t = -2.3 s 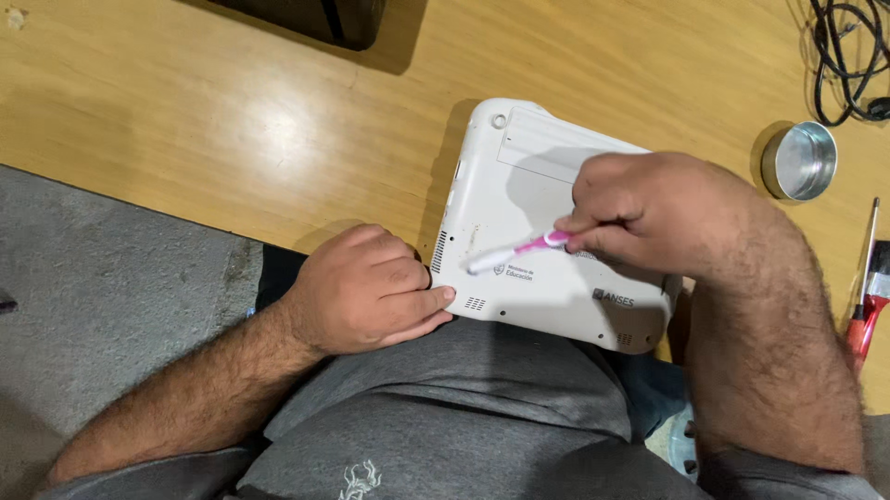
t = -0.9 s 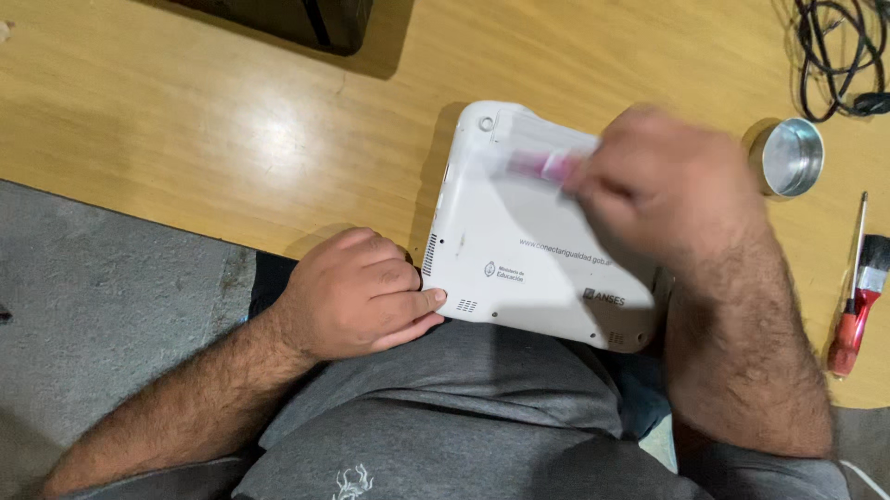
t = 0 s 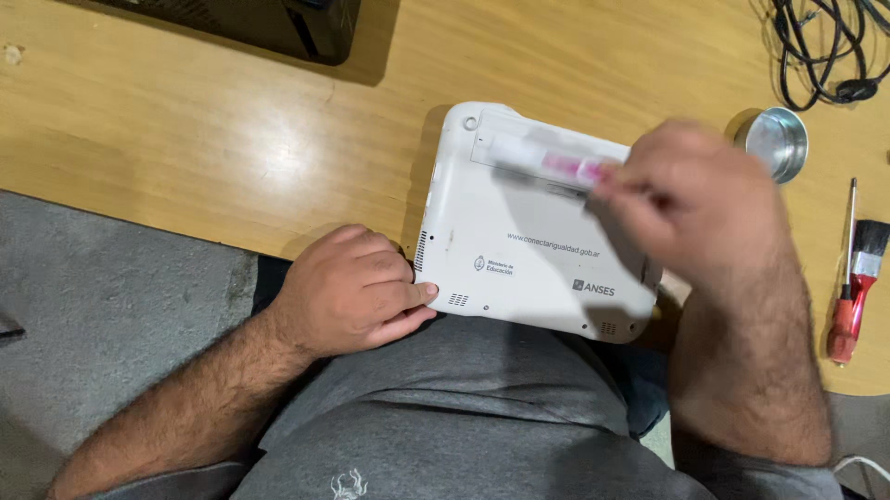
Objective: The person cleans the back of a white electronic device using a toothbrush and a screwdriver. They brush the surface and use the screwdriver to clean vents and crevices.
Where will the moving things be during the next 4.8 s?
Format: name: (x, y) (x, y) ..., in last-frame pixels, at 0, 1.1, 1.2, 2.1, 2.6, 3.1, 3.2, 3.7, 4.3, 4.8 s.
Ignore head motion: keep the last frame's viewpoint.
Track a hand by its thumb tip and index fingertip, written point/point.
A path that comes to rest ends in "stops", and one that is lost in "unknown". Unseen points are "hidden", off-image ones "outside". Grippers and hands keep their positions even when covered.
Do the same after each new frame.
pink and white toothbrush: (590, 171) (570, 255) (576, 270) (454, 103) (460, 107) (454, 103) stops
orange and red precision screwdriver: hidden (738, 271) (738, 271) (537, 247) (497, 246) (503, 246) (505, 247) (515, 238) (499, 240) (494, 239)
left hand: (440, 303)/(420, 295) (519, 293)/(542, 257) (581, 273)/(599, 263) (473, 162)/(473, 126) (475, 173)/(465, 121) stops
right hand: (591, 189)/(596, 187) (604, 277)/(596, 276) (583, 295)/(589, 294) (569, 266)/(530, 245) (491, 275)/(496, 249) (496, 270)/(494, 245) (499, 273)/(497, 247) (529, 267)/(526, 252) (498, 265)/(495, 254) (489, 265)/(490, 256)

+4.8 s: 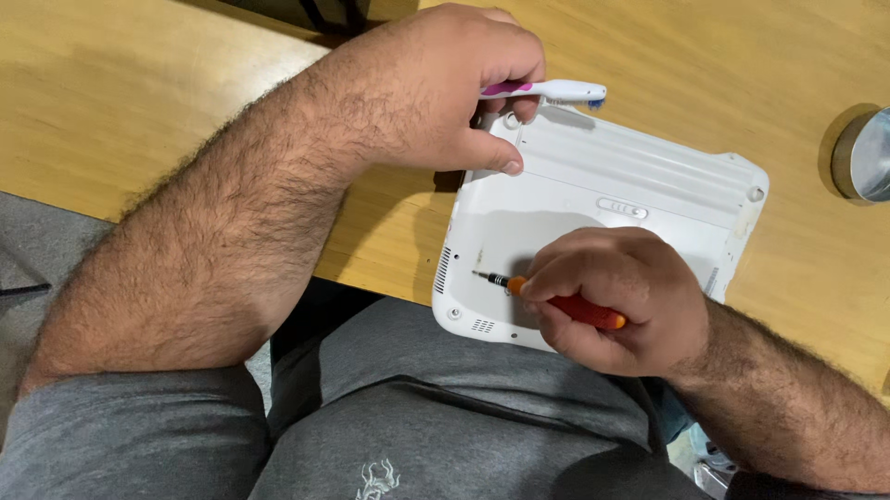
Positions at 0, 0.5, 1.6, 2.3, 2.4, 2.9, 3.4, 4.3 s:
pink and white toothbrush: (498, 89) (496, 90) (497, 89) (497, 88) (498, 87) (389, 244) (392, 232) (399, 152)
orange and red precision screwdriver: (548, 297) (546, 300) (554, 293) (552, 295) (553, 291) (600, 303) (608, 296) (562, 294)
left hand: (514, 176)/(510, 117) (511, 171)/(512, 118) (511, 172)/(513, 117) (511, 169)/(516, 115) (515, 173)/(516, 116) (405, 280)/(436, 283) (418, 281)/(419, 278) (428, 175)/(409, 162)
right hand: (532, 307)/(534, 297) (529, 312)/(529, 305) (540, 305)/(539, 296) (537, 307)/(537, 299) (536, 301)/(541, 296) (566, 303)/(575, 312) (575, 303)/(581, 303) (537, 304)/(544, 302)

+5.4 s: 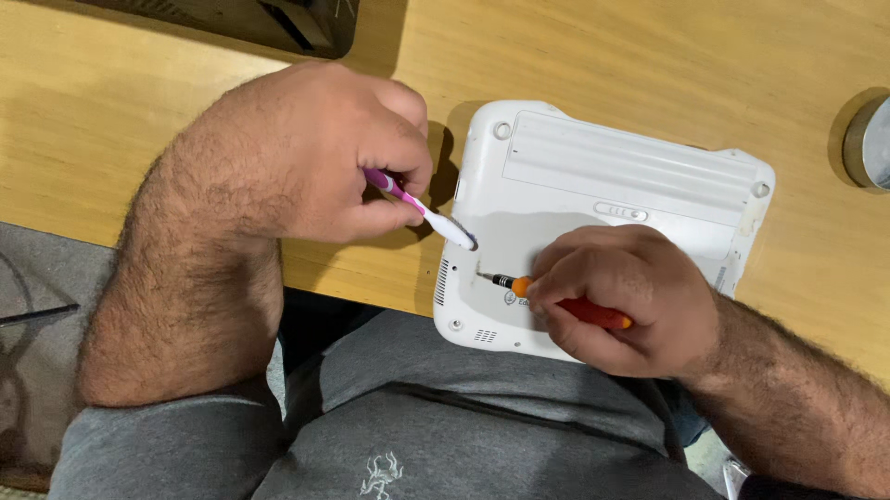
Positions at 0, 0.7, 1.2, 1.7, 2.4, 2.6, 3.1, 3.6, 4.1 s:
pink and white toothbrush: (389, 186) (391, 207) (409, 238) (384, 174) (403, 233) (397, 219) (397, 179) (405, 247) (395, 245)
orange and red precision screwdriver: (552, 297) (557, 296) (586, 280) (622, 270) (618, 272) (615, 268) (620, 269) (646, 257) (645, 264)
left hand: (414, 206)/(400, 206) (418, 234)/(402, 231) (440, 267)/(425, 256) (432, 209)/(414, 204) (443, 262)/(412, 253) (450, 247)/(419, 250) (446, 200)/(442, 182) (453, 277)/(434, 272) (442, 248)/(393, 264)
right hand: (536, 310)/(542, 299) (541, 306)/(551, 301) (568, 290)/(571, 292) (606, 273)/(608, 266) (600, 274)/(607, 269) (592, 272)/(602, 269) (601, 272)/(606, 271) (635, 259)/(656, 260) (626, 265)/(644, 264)

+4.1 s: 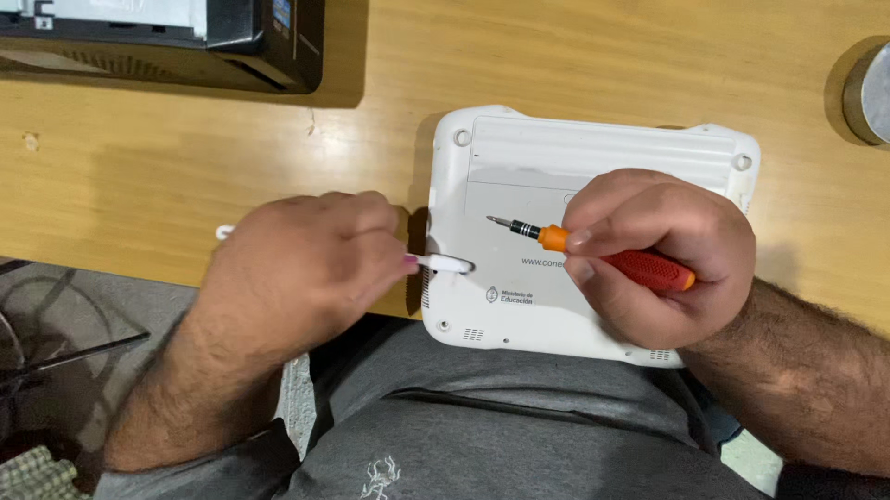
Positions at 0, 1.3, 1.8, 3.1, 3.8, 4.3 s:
pink and white toothbrush: (369, 253) (380, 276) (385, 242) (441, 72) (440, 79) (384, 270)
orange and red precision screwdriver: (590, 249) (582, 243) (573, 281) (519, 285) (515, 277) (622, 249)
left hand: (415, 252)/(367, 270) (430, 295)/(396, 283) (429, 255)/(415, 255) (475, 73)/(437, 79) (473, 83)/(431, 81) (388, 295)/(394, 297)
right hand: (574, 251)/(586, 249) (568, 249)/(575, 244) (558, 282)/(560, 283) (517, 297)/(517, 291) (509, 290)/(506, 282) (622, 251)/(626, 247)

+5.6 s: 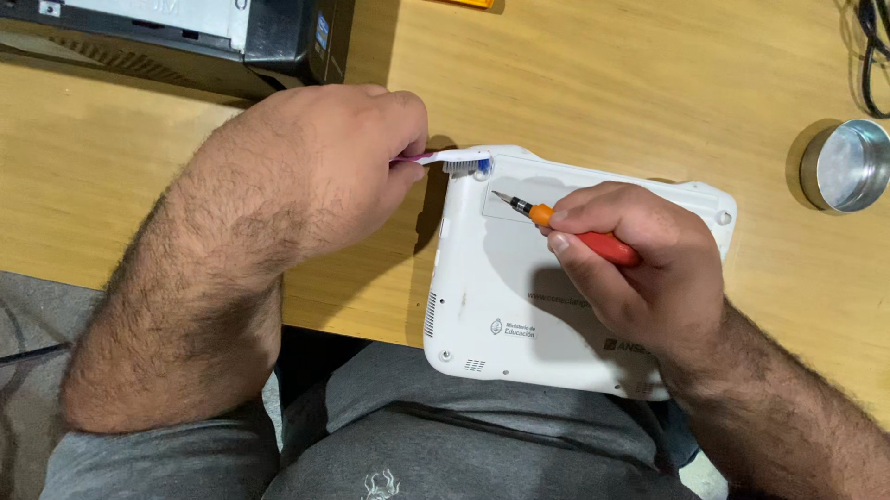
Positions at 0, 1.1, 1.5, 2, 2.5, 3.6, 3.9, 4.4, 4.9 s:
pink and white toothbrush: (396, 160) (417, 193) (417, 179) (469, 176) (524, 225) (665, 311) (655, 310) stops
orange and red precision screwdriver: (565, 226) (628, 231) (636, 232) (737, 240) outside (785, 370) (776, 365) stops
left hand: (408, 163)/(387, 155) (438, 209)/(439, 205) (432, 190)/(414, 192) (480, 166)/(454, 181) (522, 248)/(535, 233) (677, 303)/(648, 306) (652, 310)/(661, 305) (644, 309)/(656, 303) (644, 308)/(661, 304)
right hand: (558, 238)/(563, 233) (619, 237)/(631, 233) (637, 240)/(651, 233) (728, 250)/(766, 235) (885, 342)/outside (756, 371)/(781, 371) (746, 363)/(771, 366) (747, 358)/(770, 360) (744, 356)/(766, 358)

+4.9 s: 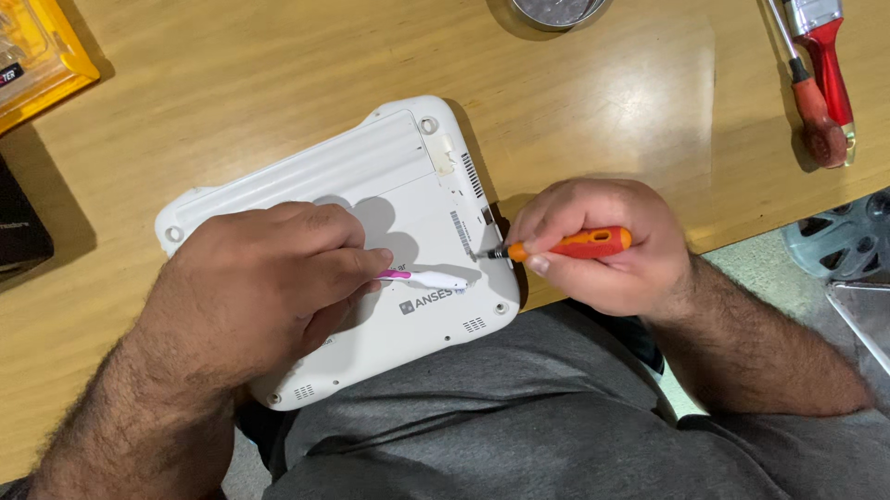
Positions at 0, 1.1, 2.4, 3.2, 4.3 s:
pink and white toothbrush: (382, 274) (406, 274) (330, 157) (337, 159) (337, 159)
orange and red precision screwdriver: (548, 247) (583, 229) (554, 252) stops
left hand: (378, 276)/(384, 265) (407, 269)/(385, 279) (320, 157)/(318, 148) (319, 161)/(328, 150) (322, 160)/(328, 149)
right hand: (524, 257)/(536, 250) (568, 241)/(579, 234) (534, 256)/(544, 252) (542, 249)/(549, 248) (537, 250)/(544, 248)

